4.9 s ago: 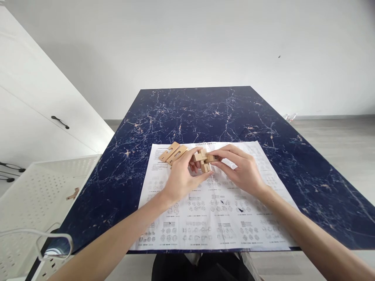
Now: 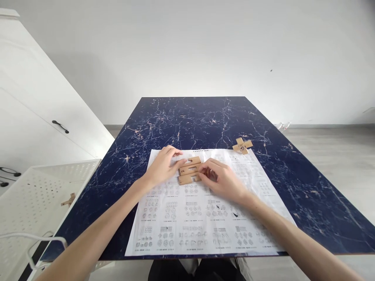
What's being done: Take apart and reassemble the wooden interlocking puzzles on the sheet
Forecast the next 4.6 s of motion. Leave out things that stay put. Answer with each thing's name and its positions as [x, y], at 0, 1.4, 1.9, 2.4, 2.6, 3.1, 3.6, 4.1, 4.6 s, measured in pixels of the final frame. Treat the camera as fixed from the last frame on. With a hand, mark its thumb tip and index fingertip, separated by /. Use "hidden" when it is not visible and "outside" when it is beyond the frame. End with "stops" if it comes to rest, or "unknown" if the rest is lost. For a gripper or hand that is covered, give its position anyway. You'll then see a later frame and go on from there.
notched wooden slat marked 1: [190, 162] [185, 158] [186, 158] [185, 157] [184, 154] [193, 154] stops
slotted wooden slat marked 2: [191, 169] [190, 168] [191, 169] [192, 166] [203, 150] [205, 147] [203, 147] [202, 149] [202, 150]
left hand: [187, 160]/[184, 157] [184, 159]/[181, 163] [184, 159]/[181, 164] [182, 157]/[180, 163] [180, 154]/[179, 161] [188, 156]/[189, 163] stops
right hand: [201, 173]/[199, 175] [201, 166]/[197, 162] [199, 167]/[199, 167] [201, 167]/[205, 170] [209, 155]/[213, 160] [209, 153]/[213, 157] [205, 159]/[209, 159] [208, 161]/[206, 160] [208, 162]/[207, 163]

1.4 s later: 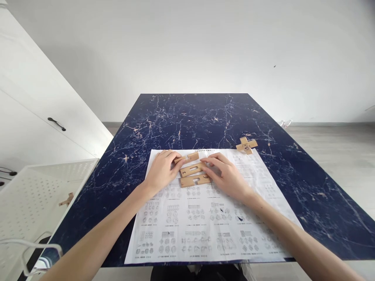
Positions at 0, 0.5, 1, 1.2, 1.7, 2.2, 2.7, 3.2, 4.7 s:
notched wooden slat marked 1: [187, 158] [188, 158] [187, 157] [186, 155] [196, 156] [193, 154] [194, 156] stops
slotted wooden slat marked 2: [193, 169] [193, 170] [194, 168] [207, 151] [209, 148] [207, 148] [205, 150] [206, 151] [217, 144]
left hand: [185, 159]/[182, 164] [186, 159]/[182, 164] [184, 157]/[181, 164] [182, 155]/[181, 161] [191, 158]/[192, 164] [191, 156]/[192, 161] [191, 156]/[191, 163] [191, 157]/[191, 163] [196, 164]/[190, 172]
right hand: [204, 167]/[199, 163] [201, 168]/[202, 168] [204, 168]/[208, 171] [213, 156]/[217, 161] [213, 154]/[217, 158] [208, 160]/[212, 159] [211, 162]/[209, 161] [211, 163]/[210, 164] [219, 153]/[224, 157]

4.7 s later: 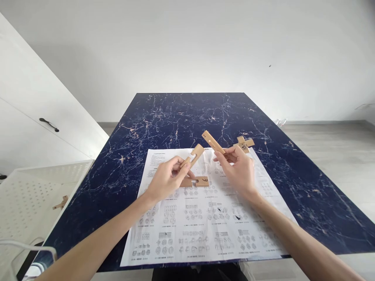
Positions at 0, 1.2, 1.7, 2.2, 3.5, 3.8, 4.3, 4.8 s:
notched wooden slat marked 1: [193, 157] [183, 161] stops
slotted wooden slat marked 2: [214, 144] [207, 147] [207, 147] [205, 149] [204, 150] [199, 155] [193, 162] [192, 161]
notched wooden slat marked 3: [194, 182] [195, 181] [192, 159] [194, 160] [194, 161] [192, 162] [194, 162] [194, 159]
left hand: [193, 164]/[188, 172] [198, 185]/[187, 188] [189, 161]/[194, 169] [191, 162]/[194, 173] [191, 163]/[195, 168] [191, 163]/[195, 170] [190, 163]/[191, 170] [190, 160]/[188, 167]
right hand: [216, 152]/[221, 156] [211, 157]/[217, 160] [211, 156]/[218, 160] [209, 158]/[214, 162] [212, 160]/[214, 163] [208, 167]/[207, 169] [204, 174]/[201, 175] [202, 175]/[201, 176]

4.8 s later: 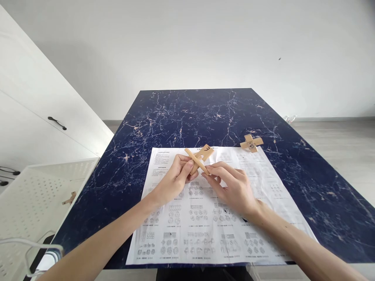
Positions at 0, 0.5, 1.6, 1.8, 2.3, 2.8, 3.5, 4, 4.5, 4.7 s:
notched wooden slat marked 1: [189, 161] [189, 161] [189, 161] [189, 161] [189, 161] [188, 164] [198, 175] [212, 157] [214, 163] [215, 162]
slotted wooden slat marked 2: [197, 161] [196, 162] [197, 161] [196, 162] [180, 147] [178, 147] [181, 148] [185, 150] [191, 156] [195, 158]
notched wooden slat marked 3: [200, 158] [200, 159] [201, 157] [200, 157] [182, 142] [179, 144] [183, 144] [188, 146] [196, 154] [202, 158]
left hand: [195, 160]/[193, 167] [195, 161]/[194, 167] [199, 162]/[197, 171] [198, 162]/[196, 170] [179, 147]/[177, 158] [177, 147]/[173, 158] [183, 149]/[183, 156] [184, 152]/[185, 158] [190, 159]/[191, 156] [195, 163]/[196, 162]
right hand: [208, 175]/[206, 176] [208, 175]/[207, 178] [208, 174]/[205, 176] [208, 175]/[204, 177] [204, 174]/[194, 163] [199, 179]/[190, 163] [201, 177]/[199, 173] [211, 162]/[211, 164] [214, 162]/[210, 166] [214, 166]/[210, 170]

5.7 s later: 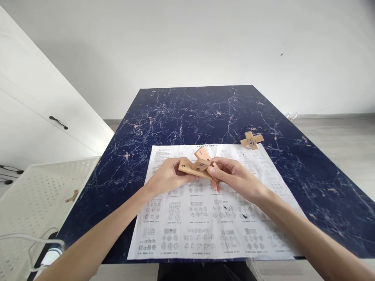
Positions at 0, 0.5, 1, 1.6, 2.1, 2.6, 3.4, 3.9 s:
notched wooden slat marked 1: [207, 162] [208, 163] [214, 154] [210, 159] [211, 163] [210, 166] [209, 170] [207, 172]
slotted wooden slat marked 2: [195, 170] [196, 169] [189, 158] [192, 163] [193, 167] stops
notched wooden slat marked 3: [198, 167] [199, 166] [190, 155] [185, 166] [186, 173] [185, 174] [182, 178] [183, 180]
left hand: [201, 179]/[196, 178] [200, 176]/[197, 175] [197, 166]/[192, 160] [201, 168]/[192, 166] [196, 172]/[197, 164] [195, 173]/[198, 165] [198, 174]/[193, 170] [200, 175]/[192, 174]
right hand: [208, 169]/[205, 175] [208, 168]/[205, 174] [216, 156]/[212, 163] [212, 163]/[211, 175] [212, 169]/[204, 169] [209, 175]/[197, 167] [211, 178]/[195, 164] [209, 179]/[198, 168]

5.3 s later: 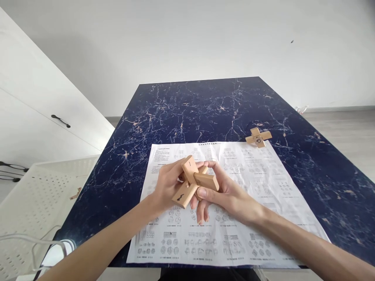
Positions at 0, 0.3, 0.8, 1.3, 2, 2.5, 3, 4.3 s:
notched wooden slat marked 1: [194, 177] [192, 173] [194, 183] [215, 173] [263, 154] stops
slotted wooden slat marked 2: [198, 179] [196, 173] [198, 183] [216, 171] [265, 153] stops
notched wooden slat marked 3: [189, 188] [189, 184] [192, 192] [217, 177] [266, 156] stops
left hand: [199, 178]/[205, 167] [198, 173]/[198, 162] [203, 178]/[204, 168] [199, 166]/[195, 156] [196, 170]/[197, 169] [186, 206]/[188, 201] [175, 213]/[176, 212] [163, 205]/[165, 208]
right hand: [197, 190]/[198, 174] [200, 181]/[197, 181] [203, 196]/[201, 215] [221, 185]/[219, 203] [269, 189]/[276, 181] [238, 188]/[232, 176] [247, 191]/[240, 186] [249, 175]/[247, 172]

